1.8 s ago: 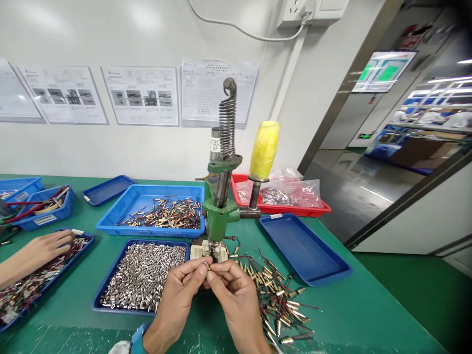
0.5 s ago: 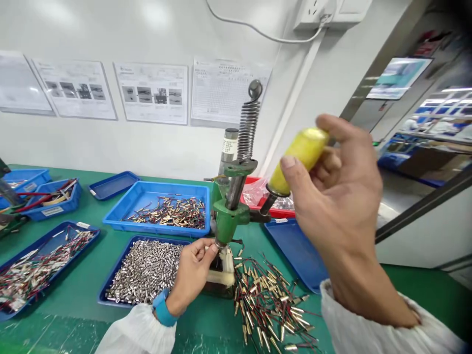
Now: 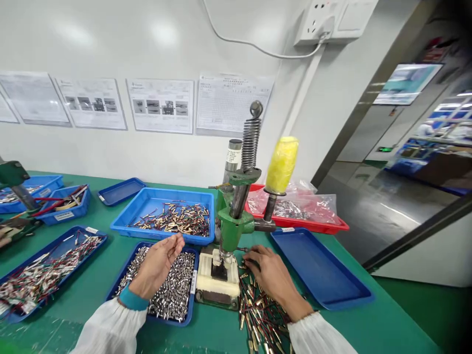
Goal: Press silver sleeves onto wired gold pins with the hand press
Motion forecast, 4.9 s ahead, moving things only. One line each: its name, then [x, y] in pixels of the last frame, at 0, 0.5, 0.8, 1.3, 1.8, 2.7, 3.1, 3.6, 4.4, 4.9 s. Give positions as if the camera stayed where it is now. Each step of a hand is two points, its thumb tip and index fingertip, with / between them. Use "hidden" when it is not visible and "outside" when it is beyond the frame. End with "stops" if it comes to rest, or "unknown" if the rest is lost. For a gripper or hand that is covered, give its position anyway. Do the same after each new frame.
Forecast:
press lever with yellow handle: [281, 167] [281, 167] [281, 167] [281, 167] [281, 167] [320, 186] [282, 167] stops
wired gold pin: hidden [244, 269] [221, 281] [217, 278] [221, 258] [225, 261] [223, 255] [196, 239] hidden hidden
wired gold pin: hidden hidden hidden hidden hidden hidden hidden hidden [248, 263] [220, 279]
small silver sleeve: hidden [199, 264] [207, 271] [213, 272] [222, 255] hidden hidden [191, 232] hidden hidden
small silver sleeve: hidden hidden hidden hidden hidden hidden hidden hidden [198, 256] [212, 273]
left hand: [178, 239]/[180, 235] [199, 263]/[201, 261] [206, 265]/[208, 271] [216, 274]/[220, 272] [226, 253]/[226, 255] [225, 257]/[227, 259] [223, 252]/[224, 251] [192, 231]/[195, 226] [199, 256]/[200, 259] [215, 268]/[213, 288]
right hand: [248, 260]/[242, 260] [250, 273]/[246, 269] [226, 284]/[222, 287] [220, 281]/[215, 284] [244, 271]/[241, 267] [291, 165]/[300, 146] [287, 176]/[312, 143] [263, 258]/[259, 253] [251, 266]/[250, 268] [228, 285]/[222, 287]

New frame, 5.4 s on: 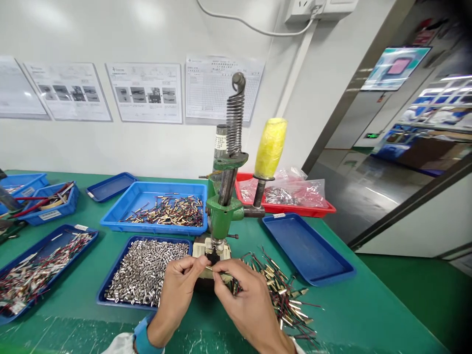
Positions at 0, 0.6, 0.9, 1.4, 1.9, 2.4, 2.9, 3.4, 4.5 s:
wired gold pin: [209, 267] [211, 252] [213, 244] [215, 245] [211, 241] hidden hidden hidden hidden
wired gold pin: hidden hidden hidden hidden hidden hidden [233, 240] [220, 260] [206, 265]
small silver sleeve: [206, 265] [210, 244] hidden hidden hidden hidden hidden hidden hidden
left hand: [207, 258]/[211, 269] [213, 243]/[216, 244] [220, 235]/[219, 247] [216, 245]/[221, 242] [208, 229]/[208, 231] [171, 236]/[173, 228] [178, 247]/[184, 251] [195, 254]/[199, 262] [204, 262]/[208, 261]
right hand: [218, 274]/[211, 275] [229, 264]/[225, 262] [250, 255]/[248, 250] [258, 140]/[266, 115] [282, 199]/[290, 181] [239, 249]/[235, 251] [238, 243]/[235, 244] [225, 263]/[221, 263] [210, 267]/[204, 275]

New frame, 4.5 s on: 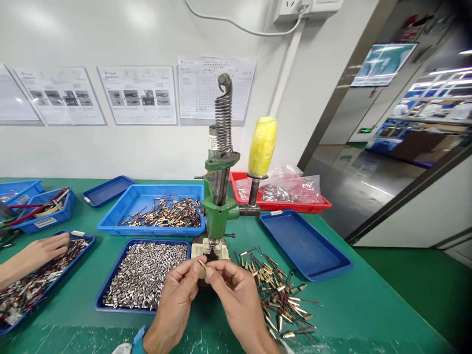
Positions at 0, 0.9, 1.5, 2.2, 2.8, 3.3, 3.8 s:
press lever with yellow handle: [262, 148] [262, 148] [286, 162] [262, 149] stops
wired gold pin: [204, 265] [212, 245] [215, 247] hidden hidden hidden hidden
wired gold pin: hidden hidden hidden hidden [221, 260] [207, 268] [206, 265]
left hand: [201, 263]/[206, 261] [213, 238]/[218, 240] [211, 245]/[215, 245] [172, 231]/[173, 223] [197, 256]/[200, 256] [199, 256]/[204, 260] [203, 261]/[208, 257]
right hand: [207, 267]/[202, 276] [243, 252]/[243, 248] [258, 143]/[258, 125] [247, 252]/[241, 251] [226, 261]/[222, 263] [212, 271]/[206, 272] [210, 268]/[204, 269]

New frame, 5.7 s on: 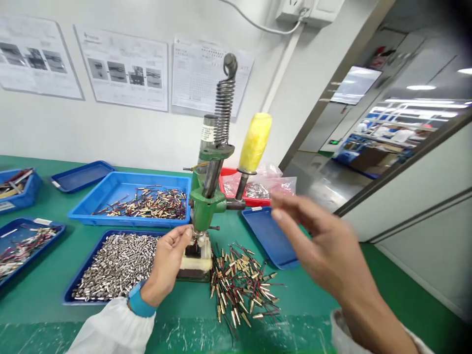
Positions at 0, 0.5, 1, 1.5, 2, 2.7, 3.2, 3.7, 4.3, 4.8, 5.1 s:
wired gold pin: hidden hidden hidden hidden [229, 242] [196, 258] [191, 261] [196, 261] [193, 238] [196, 235] [198, 236]
small silver sleeve: hidden hidden hidden hidden [172, 250] [190, 254] [188, 257] [193, 257] hidden hidden hidden
left hand: [196, 230]/[196, 229] [153, 215]/[154, 203] [163, 245]/[166, 233] [166, 241]/[156, 264] [174, 250]/[179, 255] [189, 250]/[198, 254] [187, 258]/[189, 251] [194, 259]/[200, 254] [199, 223]/[200, 233] [196, 235]/[204, 232] [197, 236]/[202, 233]
right hand: [272, 212]/[269, 197] [265, 265]/[256, 264] [242, 239]/[235, 233] [234, 240]/[235, 242] [234, 243]/[233, 246] [202, 263]/[196, 264] [195, 268]/[192, 269] [197, 269]/[197, 270] [224, 257]/[223, 256] [256, 195]/[256, 193] [240, 127]/[249, 104]

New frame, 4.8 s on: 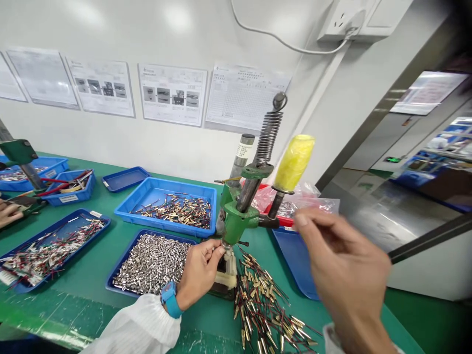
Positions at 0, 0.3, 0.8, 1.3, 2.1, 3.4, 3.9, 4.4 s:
press lever with yellow handle: [294, 165] [291, 162] [319, 174] [324, 182] [294, 164] stops
wired gold pin: [225, 248] [227, 249] [227, 248] [225, 247] [216, 260] hidden hidden hidden
wired gold pin: hidden hidden hidden hidden hidden hidden [247, 264] [223, 276]
small silver sleeve: hidden hidden hidden hidden hidden hidden [209, 257] [215, 274]
left hand: [227, 247]/[233, 246] [227, 249]/[231, 247] [226, 248]/[230, 249] [226, 249]/[227, 247] [215, 256]/[217, 253] [193, 234]/[192, 231] [211, 259]/[209, 259] [218, 263]/[217, 288]
right hand: [300, 217]/[298, 215] [283, 147]/[294, 127] [303, 160]/[313, 137] [311, 171]/[327, 151] [225, 270]/[217, 265] [252, 255]/[248, 258] [253, 263]/[252, 261] [224, 279]/[222, 274]

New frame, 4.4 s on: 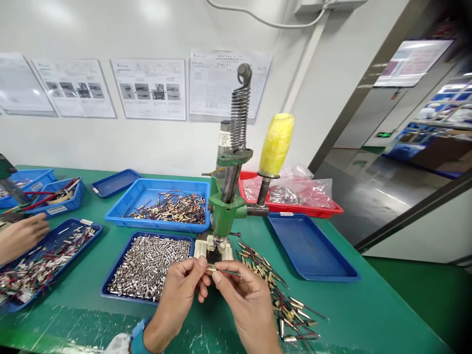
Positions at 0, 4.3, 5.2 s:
press lever with yellow handle: [276, 147] [302, 157] [274, 143]
wired gold pin: [215, 270] [214, 240] hidden
left hand: [209, 257]/[210, 283] [215, 242]/[220, 248] [177, 277]/[188, 262]
right hand: [214, 273]/[213, 268] [276, 142]/[281, 119] [260, 134]/[263, 112]

